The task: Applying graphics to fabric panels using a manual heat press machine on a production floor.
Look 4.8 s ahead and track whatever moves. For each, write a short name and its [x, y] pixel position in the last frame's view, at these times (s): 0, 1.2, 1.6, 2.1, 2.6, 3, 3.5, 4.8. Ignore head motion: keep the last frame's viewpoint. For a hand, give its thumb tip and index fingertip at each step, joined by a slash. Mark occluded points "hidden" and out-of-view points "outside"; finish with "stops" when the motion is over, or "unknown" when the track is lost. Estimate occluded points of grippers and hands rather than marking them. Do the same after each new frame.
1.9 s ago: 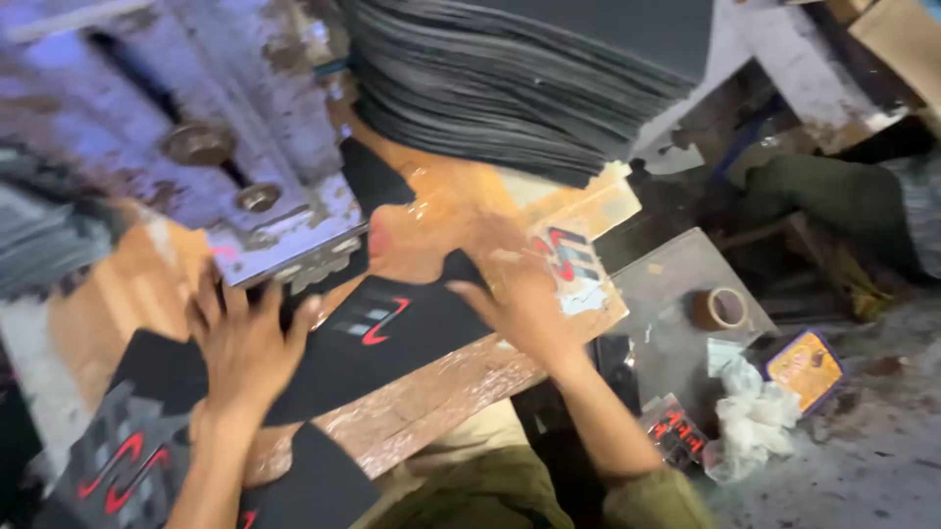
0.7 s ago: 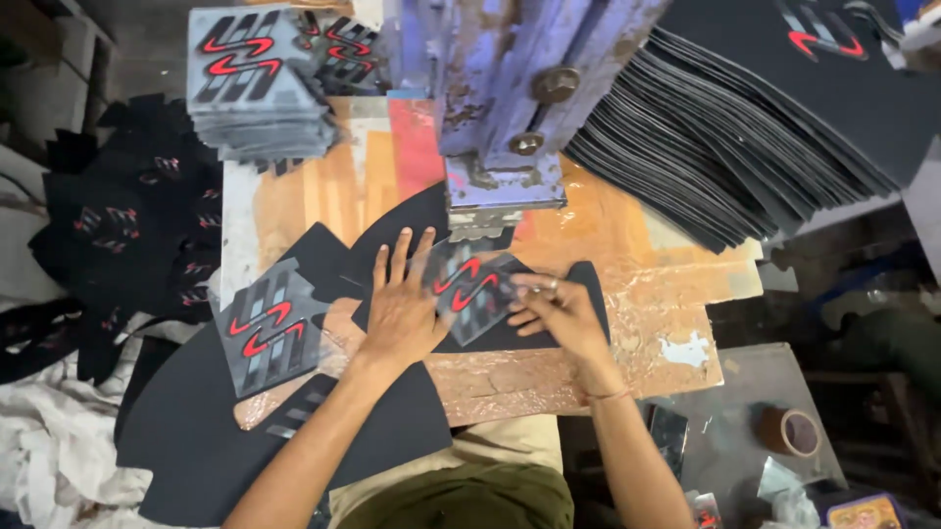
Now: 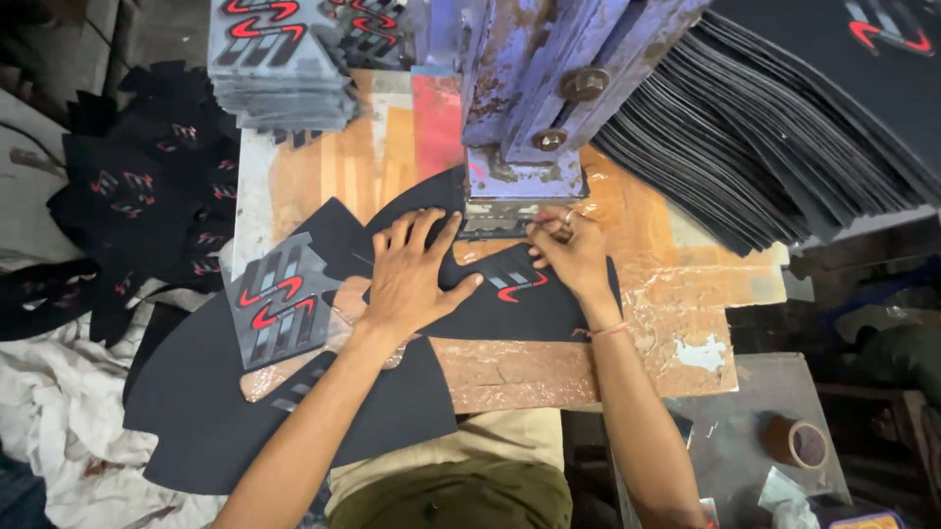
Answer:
black fabric panel: [206, 411] [206, 411] [230, 438] [338, 427] [336, 394] [379, 409] hidden hidden
black fabric panel: [426, 279] [450, 273] [443, 276] [519, 286] [519, 286] [519, 286] [519, 286] [341, 377]
clear logo transfer sheet: [279, 304] [279, 304] [242, 338] [391, 315] outside [570, 340] [651, 283] [727, 353]
clear logo transfer sheet: [503, 228] [503, 235] hidden hidden hidden hidden hidden [287, 304]
left hand: [479, 282]/[454, 218] [482, 282]/[461, 222] [230, 328]/[208, 309] [361, 297]/[349, 274] outside/[308, 526] [415, 405]/[394, 327] unknown
right hand: [532, 232]/[535, 214] [536, 232]/[535, 218] [587, 334]/[589, 323] [429, 274]/[403, 239] [438, 276]/[415, 243] [604, 355]/[602, 346] [650, 359]/[647, 346] outside

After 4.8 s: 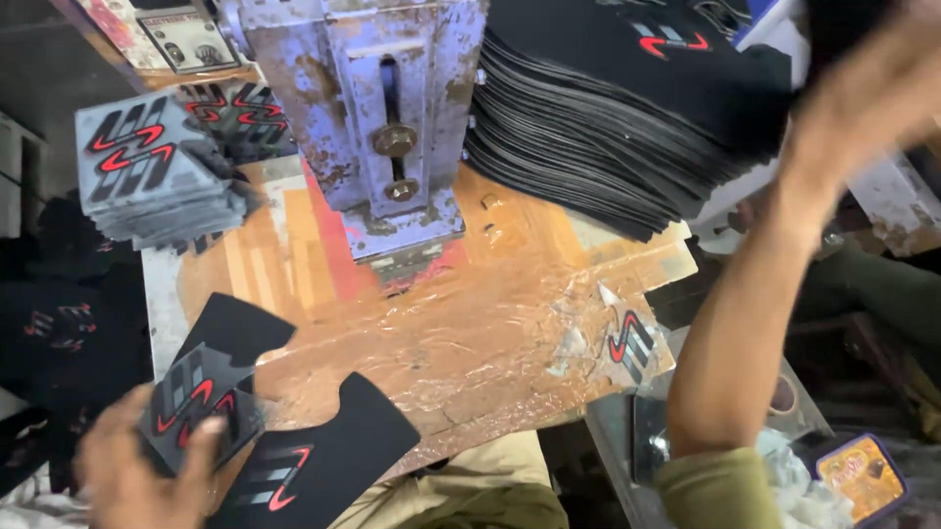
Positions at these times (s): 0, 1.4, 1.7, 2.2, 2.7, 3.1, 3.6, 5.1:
black fabric panel: [221, 478] [367, 339] [341, 350] [302, 370] [300, 354] [304, 350] [309, 343] [356, 348]
black fabric panel: hidden outside outside outside outside outside outside [263, 463]
clear logo transfer sheet: [620, 341] [620, 341] [637, 364] [366, 311] [388, 268] [388, 272] [388, 269] hidden
clear logo transfer sheet: [198, 408] [179, 414] [179, 414] [179, 414] [179, 414] [179, 414] [179, 414] outside
left hand: [219, 421]/[147, 399] [385, 292]/[352, 250] [392, 340]/[381, 296] [389, 344]/[370, 301] [394, 340]/[354, 287] [393, 342]/[358, 290] [393, 340]/[359, 289] outside
right hand: [794, 64]/[787, 50] [500, 289]/[516, 255] [674, 358]/[676, 347] [415, 298]/[407, 282] [441, 271]/[446, 259] [439, 274]/[445, 260] [438, 274]/[441, 262] [337, 418]/[311, 365]

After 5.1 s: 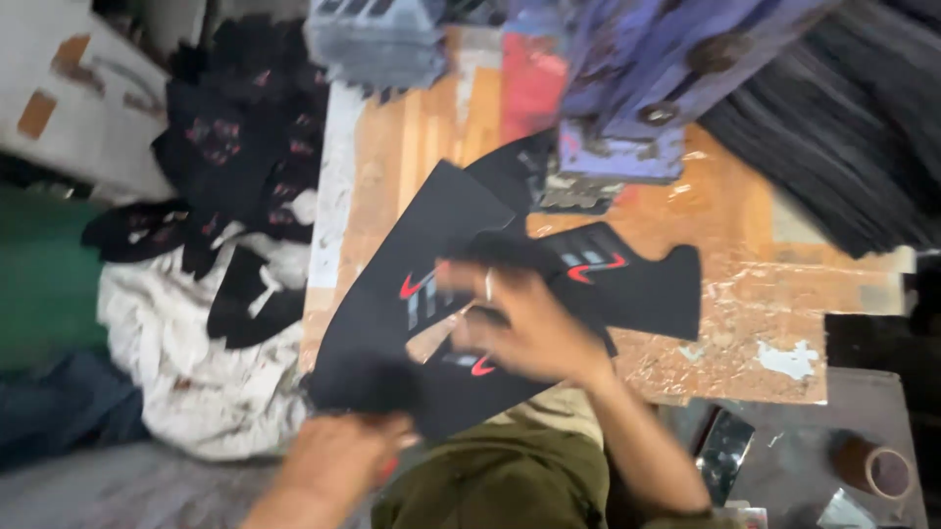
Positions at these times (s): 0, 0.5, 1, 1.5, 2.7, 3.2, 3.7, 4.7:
black fabric panel: [566, 264] [566, 264] [566, 264] [566, 264] [360, 337] [270, 371] stops
black fabric panel: outside outside outside outside outside outside [532, 326] [493, 259]
black fabric panel: [385, 345] [391, 349] [369, 372] hidden hidden hidden hidden hidden
clear logo transfer sheet: hidden hidden hidden [536, 190] [319, 275] stops
clear logo transfer sheet: [375, 456] [417, 409] [484, 362] [728, 291] [750, 314] [750, 314] [750, 314] [790, 351]
left hand: [395, 443]/[394, 433] [437, 319]/[423, 277] [379, 350]/[322, 281] [173, 264]/[178, 242] [408, 300]/[379, 237] [423, 259]/[411, 196] [531, 301]/[505, 210] [515, 272]/[507, 210]
right hand: [457, 326]/[445, 267] [443, 393]/[444, 341] [551, 347]/[542, 336] [756, 350]/[763, 338] outside [916, 263]/[917, 202] [608, 299]/[623, 248] [819, 371]/[825, 365]

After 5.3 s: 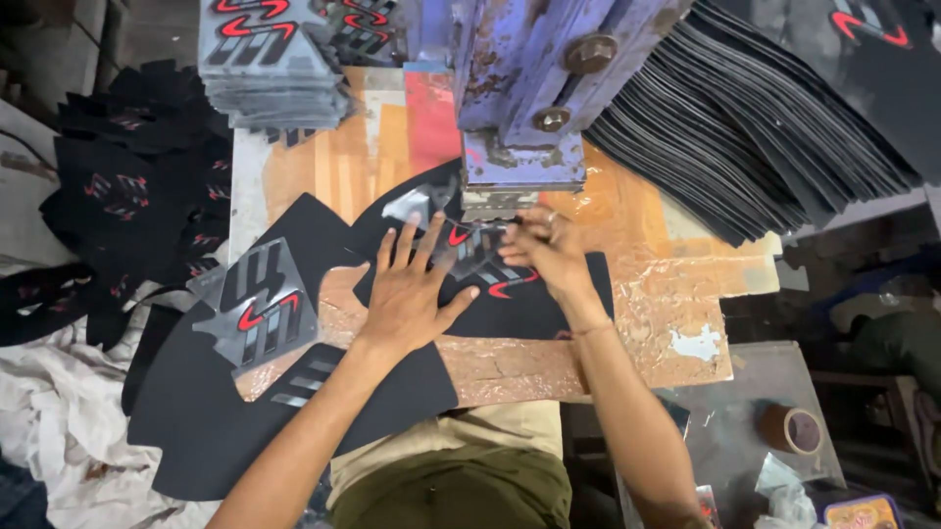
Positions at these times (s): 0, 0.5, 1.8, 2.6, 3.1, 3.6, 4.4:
black fabric panel: [206, 419] [206, 419] [206, 419] [206, 419] [318, 401] [313, 400] hidden
black fabric panel: [426, 287] [421, 283] [432, 270] [434, 277] [434, 277] [434, 277] [420, 267]
clear logo transfer sheet: [262, 309] [262, 309] [262, 309] [262, 309] [326, 303] [373, 503] hidden
clear logo transfer sheet: [463, 242] [427, 248] [483, 219] [469, 227] hidden hidden hidden
left hand: [472, 294]/[448, 256] [471, 292]/[458, 234] [472, 289]/[450, 219] [384, 283]/[354, 217] [312, 289]/[296, 246] [337, 269]/[336, 271] [247, 64]/[164, 25]
right hand: [511, 234]/[514, 217] [475, 252]/[469, 244] [525, 221]/[528, 210] [533, 257]/[533, 232] [374, 292]/[371, 236] [407, 505]/[404, 492] [558, 318]/[563, 310]

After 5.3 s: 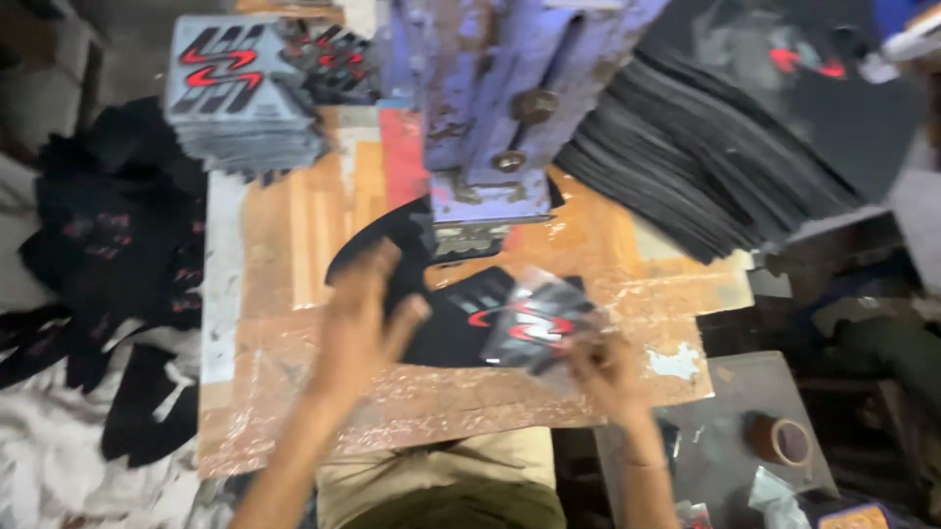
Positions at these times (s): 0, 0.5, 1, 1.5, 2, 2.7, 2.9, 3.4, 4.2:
black fabric panel: [419, 309] [434, 301] [233, 449] [209, 419] stops
black fabric panel: [794, 73] [777, 50] outside [436, 400] [424, 306] [424, 310] [418, 305] [396, 294] [418, 309]
clear logo transfer sheet: hidden hidden [267, 352] [270, 323] stops
clear logo transfer sheet: [532, 323] [677, 319] [677, 319] [677, 319] [677, 319] [677, 319] [666, 320] [439, 312] [471, 248]
left hand: [423, 306]/[391, 254] [419, 237]/[383, 216] [223, 377]/[170, 340] [473, 355]/[433, 270] [437, 243]/[408, 181] [452, 266]/[413, 207] [450, 294]/[434, 247] [443, 303]/[445, 254] [451, 305]/[430, 245]
right hand: [561, 348]/[569, 326] [779, 99]/[822, 52] outside [538, 408]/[533, 373] [506, 253]/[523, 211] [547, 252]/[564, 239] [673, 325]/[702, 318] [492, 333]/[481, 311] [511, 244]/[509, 233]

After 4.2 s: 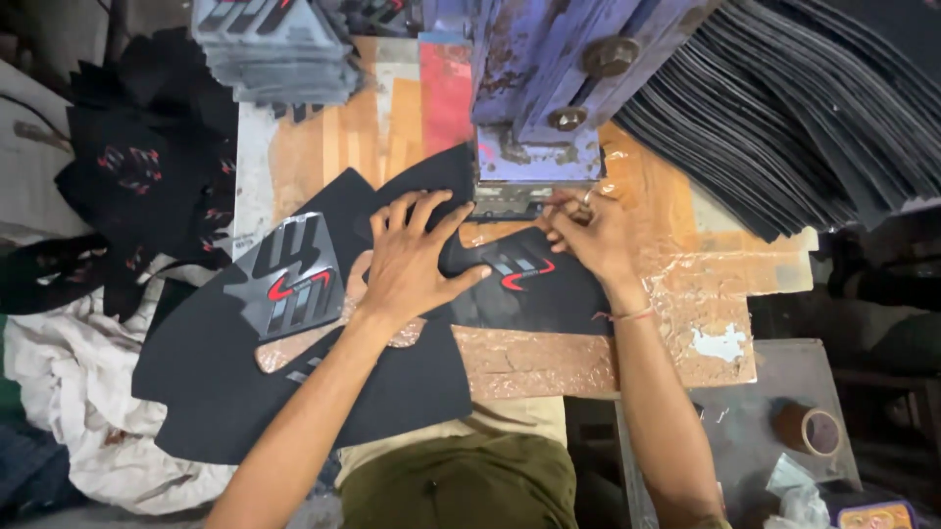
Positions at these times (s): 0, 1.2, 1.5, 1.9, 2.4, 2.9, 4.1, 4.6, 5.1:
black fabric panel: [221, 389] [264, 424] [320, 402] [326, 389] [34, 149] hidden hidden hidden hidden
black fabric panel: [448, 272] [507, 257] [507, 257] [507, 257] [453, 257] [446, 249] [444, 257] [262, 354] [256, 358]
black fabric panel: [912, 29] [912, 29] [912, 29] [912, 29] [912, 29] [912, 29] [912, 29] outside outside
clear logo transfer sheet: [291, 279] [262, 386] [363, 282] [350, 525] hidden hidden hidden hidden hidden
clear logo transfer sheet: [512, 210] hidden hidden hidden hidden hidden hidden [281, 276] [295, 278]
clear logo transfer sheet: [247, 9] [247, 9] [247, 9] [247, 9] [247, 9] outside [749, 310] stops
left hand: [485, 271]/[467, 203] [243, 343]/[209, 287] [354, 260]/[339, 210] [379, 241]/[369, 232] [149, 250]/[152, 235] outside [459, 166]/[443, 147] [253, 301]/[210, 284] [360, 309]/[317, 247]
right hand: [551, 208]/[549, 196] [509, 350]/[508, 308] [386, 249]/[383, 235] [385, 521]/[379, 510] [592, 320]/[597, 307] [575, 310]/[585, 309] [785, 255]/[852, 221] [876, 75]/[923, 11] outside

